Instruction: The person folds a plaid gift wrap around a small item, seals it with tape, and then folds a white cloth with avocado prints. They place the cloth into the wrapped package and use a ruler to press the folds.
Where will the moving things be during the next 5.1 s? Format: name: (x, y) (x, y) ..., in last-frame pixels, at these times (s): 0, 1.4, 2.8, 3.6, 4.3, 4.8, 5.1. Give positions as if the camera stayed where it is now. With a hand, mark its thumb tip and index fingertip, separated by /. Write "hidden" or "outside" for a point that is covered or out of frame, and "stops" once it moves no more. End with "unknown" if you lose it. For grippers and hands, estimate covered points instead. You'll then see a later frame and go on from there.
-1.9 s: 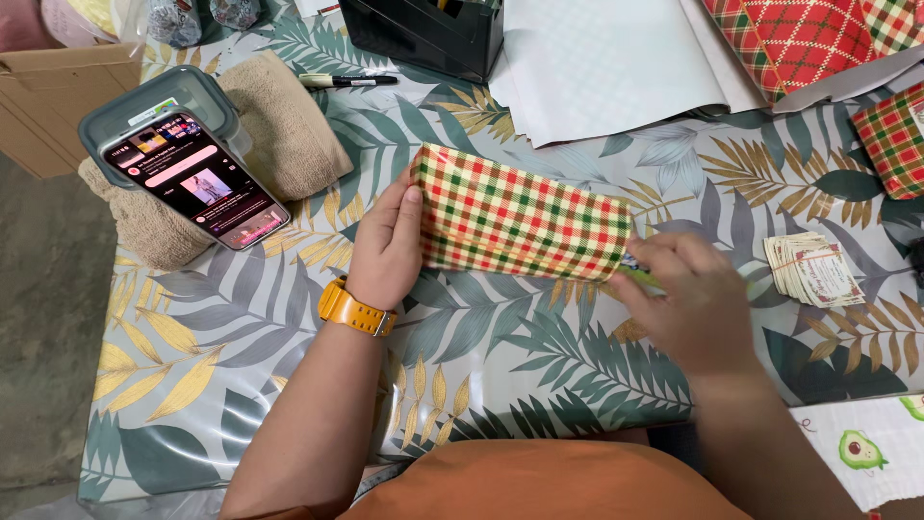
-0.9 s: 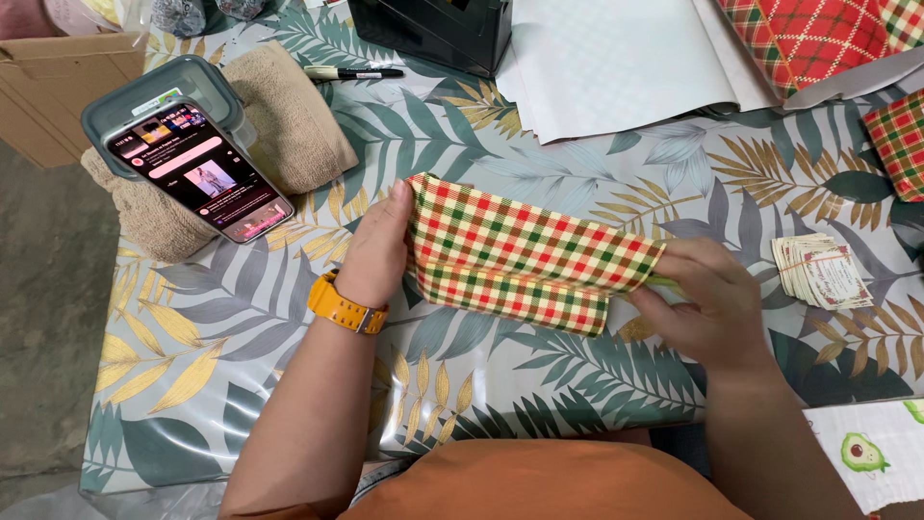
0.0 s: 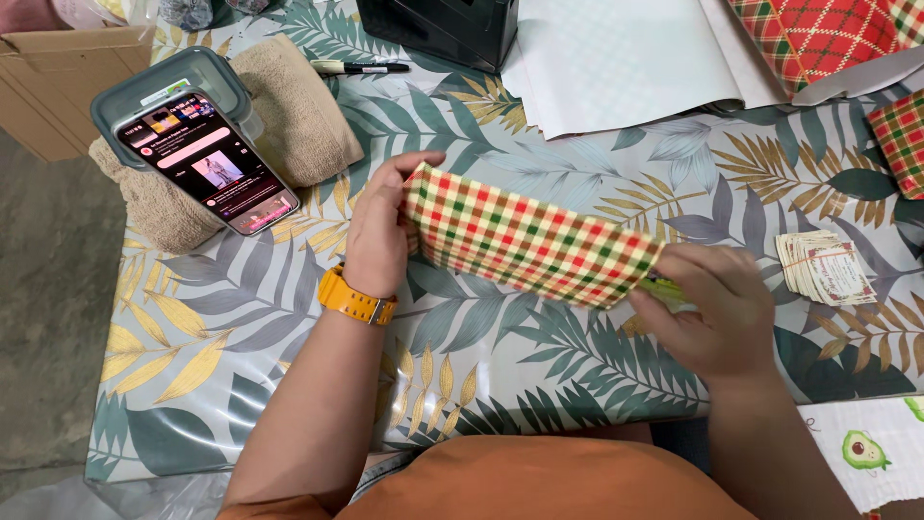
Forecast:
plaid wrapping paper pouch: (528, 238) (530, 264) (526, 280) (536, 259) (538, 250) (538, 239) (538, 233)
neon green ruler: (661, 287) (671, 298) (650, 313) hidden hidden hidden (669, 339)
left hand: (393, 173)/(437, 163) (359, 208)/(417, 179) (434, 191)/(460, 174) (431, 226)/(446, 152) (442, 243)/(453, 154) (434, 251)/(447, 147) (453, 213)/(448, 142)
right hand: (635, 291)/(661, 267) (642, 297)/(658, 261) (632, 321)/(631, 309) (642, 296)/(636, 317) (642, 323)/(639, 332) (646, 307)/(630, 313) (645, 311)/(631, 320)

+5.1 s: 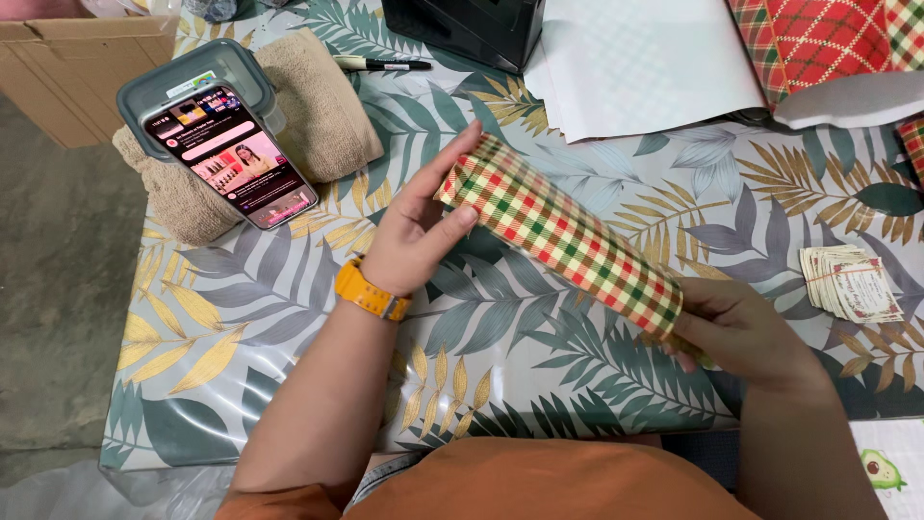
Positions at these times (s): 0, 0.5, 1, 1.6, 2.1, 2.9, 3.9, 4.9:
plaid wrapping paper pouch: (559, 235) (557, 256) (557, 245) (559, 248) (497, 220) (532, 220) (465, 199) (465, 199)
neon green ruler: (687, 348) (679, 348) (671, 347) (685, 344) (668, 270) (688, 199) (736, 219) (736, 219)
white cloth with avocado prints: (888, 467) (888, 467) (888, 467) (888, 467) (888, 467) (888, 467) (912, 460) outside
left hand: (476, 212)/(474, 140) (459, 192)/(471, 163) (452, 185)/(460, 157) (462, 185)/(463, 166) (393, 141)/(398, 174) (522, 212)/(498, 165) (822, 504)/(829, 456) outside/(899, 442)
right hand: (663, 318)/(648, 327) (656, 318)/(635, 307) (656, 322)/(641, 318) (668, 312)/(653, 313) (726, 317)/(713, 285) (683, 271)/(718, 243) (800, 440)/(832, 424) outside

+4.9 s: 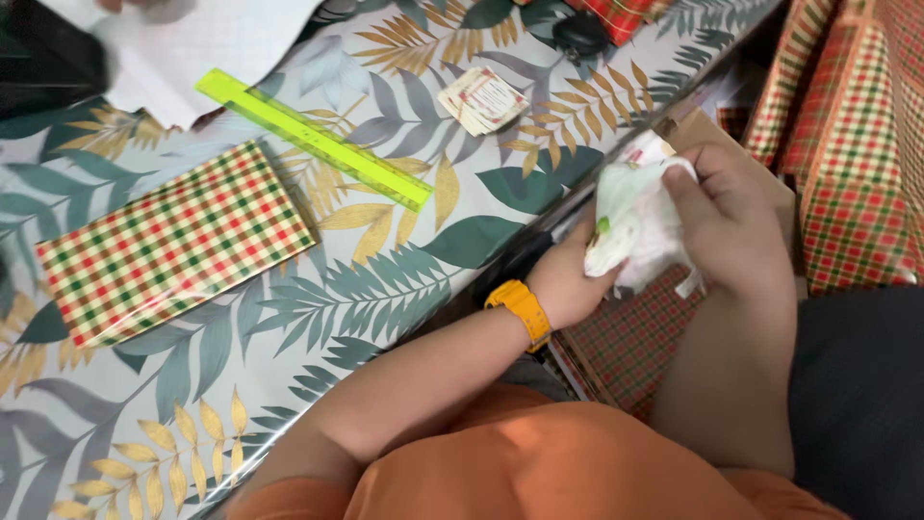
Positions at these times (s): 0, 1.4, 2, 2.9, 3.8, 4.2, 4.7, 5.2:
neon green ruler: (313, 139) (253, 137) (270, 202) (228, 45) stops
white cloth with orange star prints: hidden (388, 46) (370, 47) (347, 121) (370, 115) (475, 129) (463, 92) (455, 79)
white cloth with avocado prints: (640, 220) (400, 173) (380, 180) (377, 224) (399, 201) (354, 147) (321, 75) (297, 84)
left hand: (628, 265)/(593, 202) (356, 192)/(348, 154) (329, 242)/(313, 197) (314, 170)/(291, 149) (358, 169)/(343, 111) (324, 142)/(287, 102) (304, 145)/(269, 82) (332, 163)/(301, 92)
right hand: (671, 169)/(667, 174) (398, 48)/(383, 39) (379, 54)/(367, 47) (422, 86)/(412, 83) (391, 166)/(398, 94) (504, 86)/(501, 33) (520, 12)/outside (379, 144)/(381, 119)

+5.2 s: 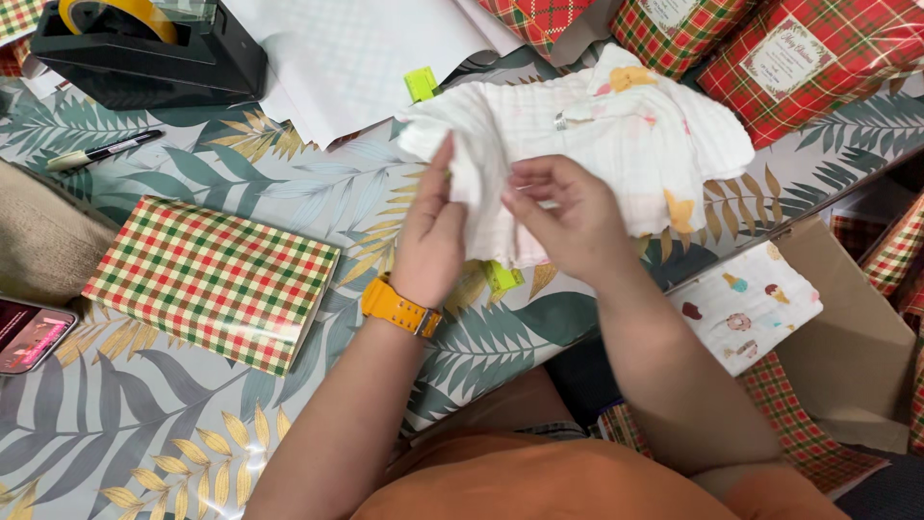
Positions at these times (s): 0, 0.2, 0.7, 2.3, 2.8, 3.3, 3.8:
white cloth with orange star prints: (606, 156) (607, 154) (663, 145) (450, 98) (406, 239) (416, 244) (406, 239)
white cloth with avocado prints: (448, 130) (465, 121) (519, 108) (566, 159) stops
left hand: (460, 209)/(450, 138) (494, 206)/(509, 160) (581, 146)/(523, 77) (323, 181)/(302, 145) (396, 379)/(383, 356) (352, 312)/(352, 290) (338, 292)/(326, 267)
right hand: (511, 201)/(517, 176) (523, 177)/(524, 184) (736, 104)/(699, 81) unknown

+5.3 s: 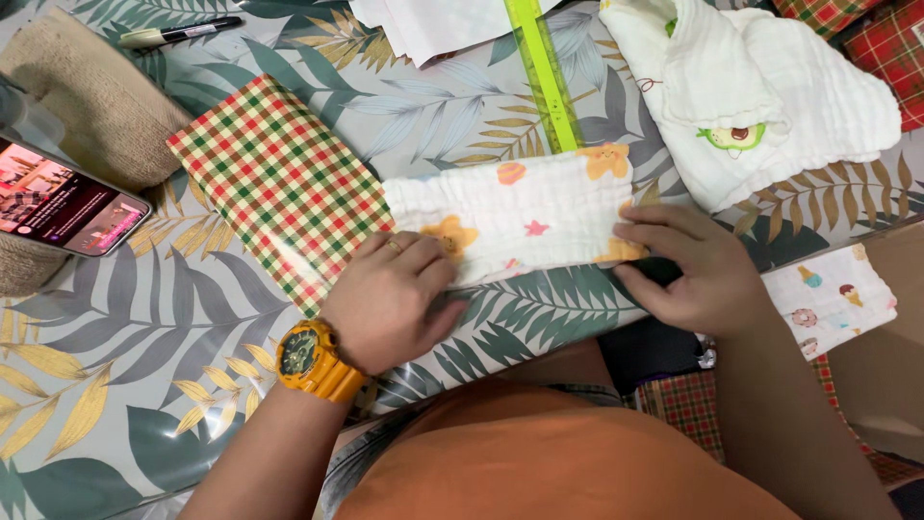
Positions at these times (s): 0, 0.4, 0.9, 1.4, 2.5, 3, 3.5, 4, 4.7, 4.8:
white cloth with orange star prints: (513, 217) (519, 200) (531, 198) (496, 212) (499, 223) (502, 228) (500, 230) (501, 227) (496, 239) (493, 241)
left hand: (449, 297)/(448, 275) (497, 310)/(494, 289) (474, 281)/(482, 258) (474, 310)/(480, 275) (457, 294)/(447, 274) (465, 329)/(467, 300) (467, 292)/(464, 277) (470, 321)/(470, 289) (468, 290)/(461, 273) (472, 305)/(461, 278)
right hand: (630, 260)/(626, 234) (647, 148)/(634, 134) (559, 302)/(533, 278) (566, 304)/(551, 266) (559, 285)/(575, 263) (559, 327)/(553, 299) (563, 280)/(566, 266) (554, 304)/(549, 278) (556, 280)/(550, 268) (553, 298)/(548, 275)

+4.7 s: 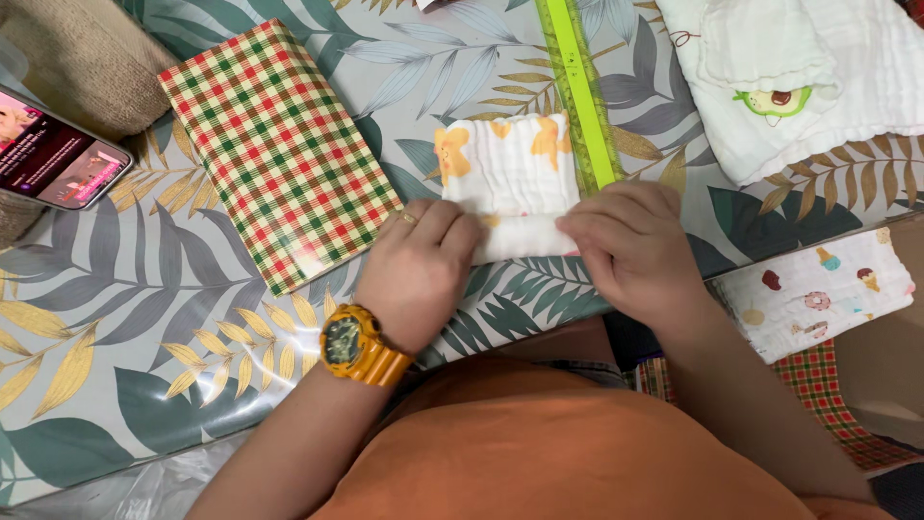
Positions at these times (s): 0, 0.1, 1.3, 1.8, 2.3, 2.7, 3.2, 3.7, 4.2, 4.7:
plaid wrapping paper pouch: (279, 155) (279, 155) (279, 155) (279, 155) (279, 155) (282, 161) (295, 144) (322, 140) (329, 126) (342, 121)
white cloth with orange star prints: (510, 192) (507, 195) (528, 219) (542, 190) (500, 210) (491, 242) (462, 264) (462, 239) (460, 235) (471, 218)
left hand: (479, 247)/(472, 229) (483, 263)/(472, 233) (474, 233)/(463, 221) (527, 202)/(497, 187) (460, 253)/(457, 224) (312, 315)/(327, 269) (338, 281)/(332, 228) (398, 271)/(386, 216) (427, 258)/(411, 194) (445, 242)/(432, 186)
right hand: (572, 239)/(566, 224) (568, 257)/(564, 232) (580, 213)/(559, 197) (564, 184)/(586, 188) (512, 237)/(521, 182) (512, 260)/(494, 212) (489, 261)/(455, 238) (469, 216)/(469, 195) (453, 259)/(443, 201) (455, 206)/(462, 198)

